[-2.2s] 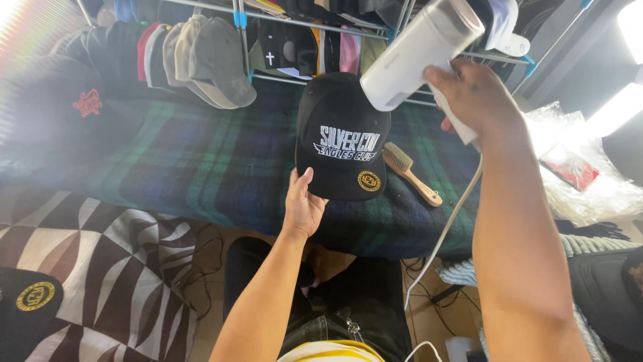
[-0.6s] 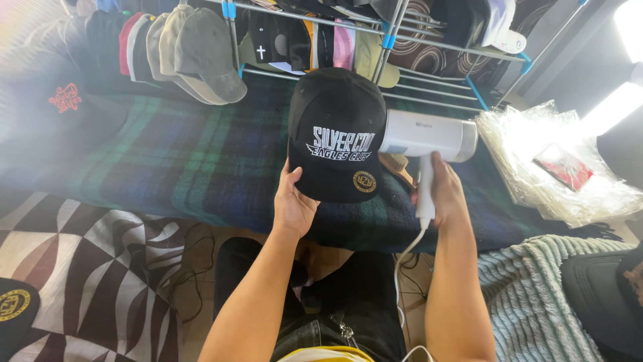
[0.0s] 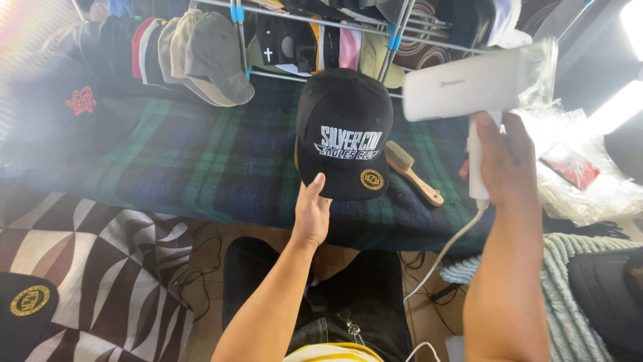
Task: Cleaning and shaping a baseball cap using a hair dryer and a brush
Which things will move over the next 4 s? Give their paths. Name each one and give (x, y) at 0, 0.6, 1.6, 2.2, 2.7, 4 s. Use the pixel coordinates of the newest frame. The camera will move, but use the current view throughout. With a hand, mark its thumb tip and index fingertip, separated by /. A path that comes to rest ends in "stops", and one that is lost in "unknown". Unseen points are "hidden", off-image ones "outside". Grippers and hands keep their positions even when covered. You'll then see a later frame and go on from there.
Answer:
white handheld dryer: (476, 88) (425, 97) (403, 179) (355, 185) (296, 167) (401, 182)
left hand: (321, 174)/(320, 154) (314, 175)/(316, 160) (313, 172)/(314, 158) (310, 172)/(325, 165) (311, 182)/(319, 169) (318, 177)/(316, 162)
right hand: (482, 114)/(479, 122) (416, 133)/(431, 131) (394, 197)/(409, 193) (376, 213)/(386, 189) (317, 200)/(333, 174) (418, 187)/(422, 174)

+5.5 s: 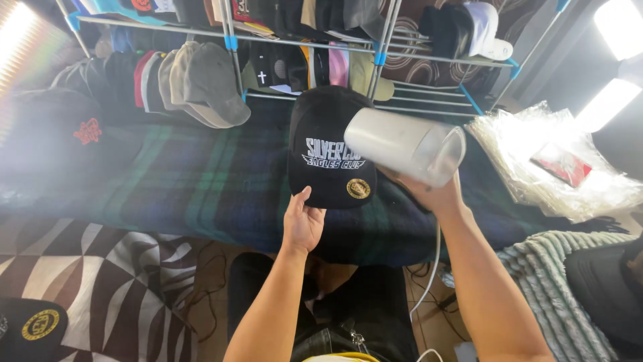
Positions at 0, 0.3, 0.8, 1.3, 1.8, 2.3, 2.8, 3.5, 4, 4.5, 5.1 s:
white handheld dryer: (406, 147) (442, 129) (406, 181) (407, 184) (416, 136) (423, 107) (412, 77) (408, 159) (390, 160) (337, 162) (285, 143)
left hand: (310, 191)/(307, 175) (307, 190)/(304, 174) (308, 189)/(303, 174) (309, 191)/(306, 174) (309, 192)/(305, 174) (309, 195)/(306, 178) (310, 190)/(304, 183) (282, 184)/(311, 170) (285, 184)/(313, 172) (271, 184)/(304, 173) (267, 188)/(311, 170)
right hand: (402, 162)/(410, 155) (432, 151)/(440, 155) (403, 193)/(394, 209) (399, 191)/(389, 207) (416, 143)/(411, 158) (425, 125)/(439, 127) (420, 88)/(422, 99) (429, 183)/(429, 171) (408, 183)/(404, 161) (350, 192)/(363, 172) (303, 173)/(314, 149)

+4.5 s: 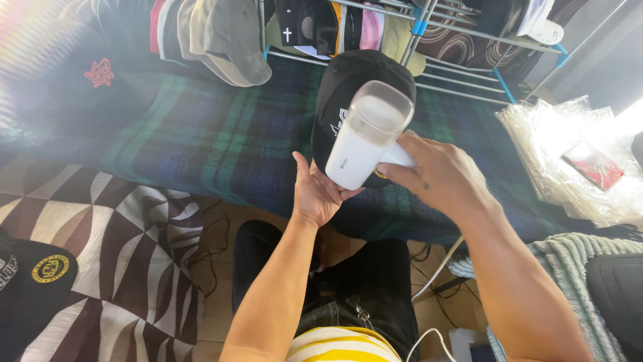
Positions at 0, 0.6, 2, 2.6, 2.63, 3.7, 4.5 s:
white handheld dryer: (370, 136) (316, 109) (431, 139) (366, 136) (362, 134) (288, 98) (464, 131)
left hand: (292, 152)/(329, 143) (287, 156)/(335, 141) (306, 152)/(340, 143) (288, 154)/(335, 144) (288, 154)/(335, 144) (293, 155)/(336, 144) (309, 154)/(344, 144)
right hand: (381, 170)/(396, 150) (333, 144)/(346, 118) (448, 164)/(446, 141) (378, 170)/(390, 148) (374, 170)/(387, 146) (305, 126)/(317, 111) (479, 160)/(483, 140)

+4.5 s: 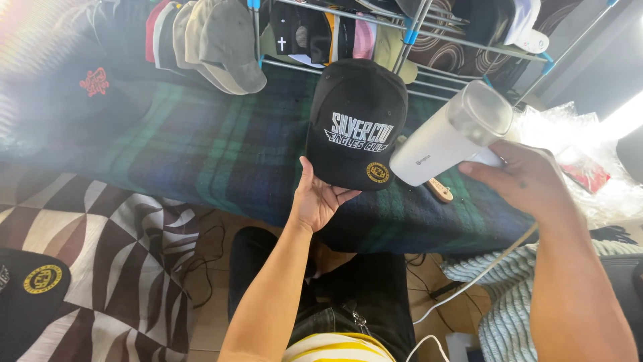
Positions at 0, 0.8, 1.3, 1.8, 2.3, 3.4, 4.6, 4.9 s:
white handheld dryer: (451, 135) (378, 148) (316, 115) (297, 91) (446, 54) (444, 129) (463, 73) (446, 114)
left hand: (301, 158)/(336, 148) (290, 157)/(332, 149) (279, 160)/(330, 146) (291, 156)/(332, 146) (317, 157)/(332, 148) (307, 156)/(334, 148) stops
right hand: (466, 163)/(470, 143) (390, 177)/(396, 156) (333, 149)/(344, 120) (313, 119)/(325, 95) (441, 85)/(446, 77) (442, 136)/(437, 147) (456, 99)/(459, 106) (444, 124)/(436, 138)

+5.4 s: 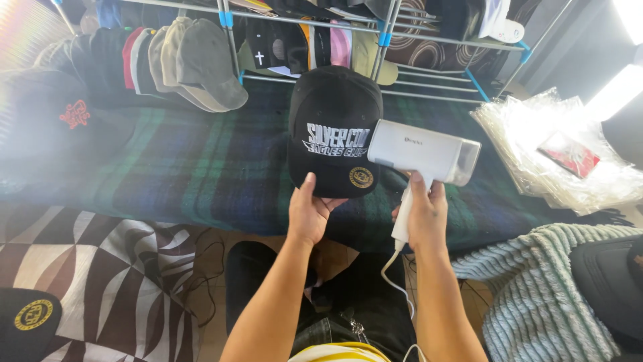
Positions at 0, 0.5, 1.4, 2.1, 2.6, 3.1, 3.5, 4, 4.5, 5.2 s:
white handheld dryer: (422, 156) (419, 113) (415, 116) (458, 149) stops
wooden brush: (404, 168) (404, 168) (404, 168) (404, 168) (401, 166) (336, 142) (285, 62) (274, 118) (267, 151) (269, 160)
left hand: (307, 174)/(317, 161) (319, 180)/(321, 167) (305, 176)/(308, 166) (306, 174)/(310, 167) (287, 191)/(276, 180) (367, 173)/(369, 152) (296, 93)/(284, 74) (284, 144)/(267, 125) (276, 160)/(264, 147) (276, 168)/(267, 157)
right hand: (418, 171)/(417, 180) (418, 122)/(415, 134) (416, 119)/(414, 135) (458, 152)/(470, 168) (411, 178)/(415, 172) (372, 183)/(372, 169) (355, 159)/(360, 142) (363, 152)/(371, 138) (374, 164)/(385, 152) (381, 165)/(374, 168)

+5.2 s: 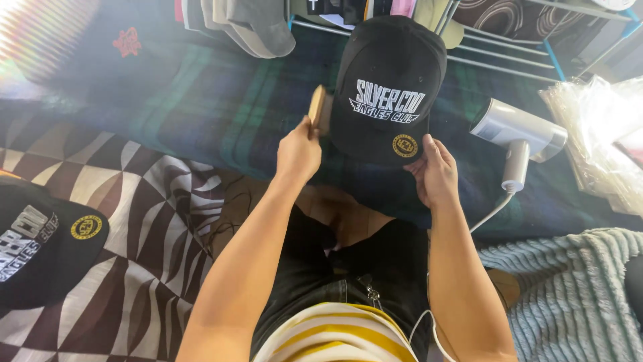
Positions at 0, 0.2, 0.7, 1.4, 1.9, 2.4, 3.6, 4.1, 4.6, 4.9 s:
wooden brush: (316, 116) (344, 64) (381, 19) (320, 86) (395, 37) (335, 87) (460, 73) (451, 127) (379, 147) (505, 142)
black cap with white lettering: (388, 90) (390, 94) (389, 95) (384, 100) (390, 101) (393, 97) (384, 99) (382, 106) (387, 98) (387, 94)
left hand: (318, 127)/(310, 115) (331, 100)/(320, 71) (354, 33)/(364, 27) (317, 105)/(310, 91) (367, 60)/(377, 42) (347, 116)/(330, 107) (336, 135)/(332, 125) (337, 138)/(334, 128) (335, 148)/(352, 139) (337, 145)/(355, 137)
right hand: (430, 139)/(421, 141) (423, 139)/(413, 144) (423, 139)/(413, 145) (424, 141)/(417, 149) (423, 142)/(415, 151) (414, 154)/(419, 141) (466, 86)/(463, 82) (453, 132)/(453, 131) (402, 168)/(397, 154) (511, 159)/(513, 142)

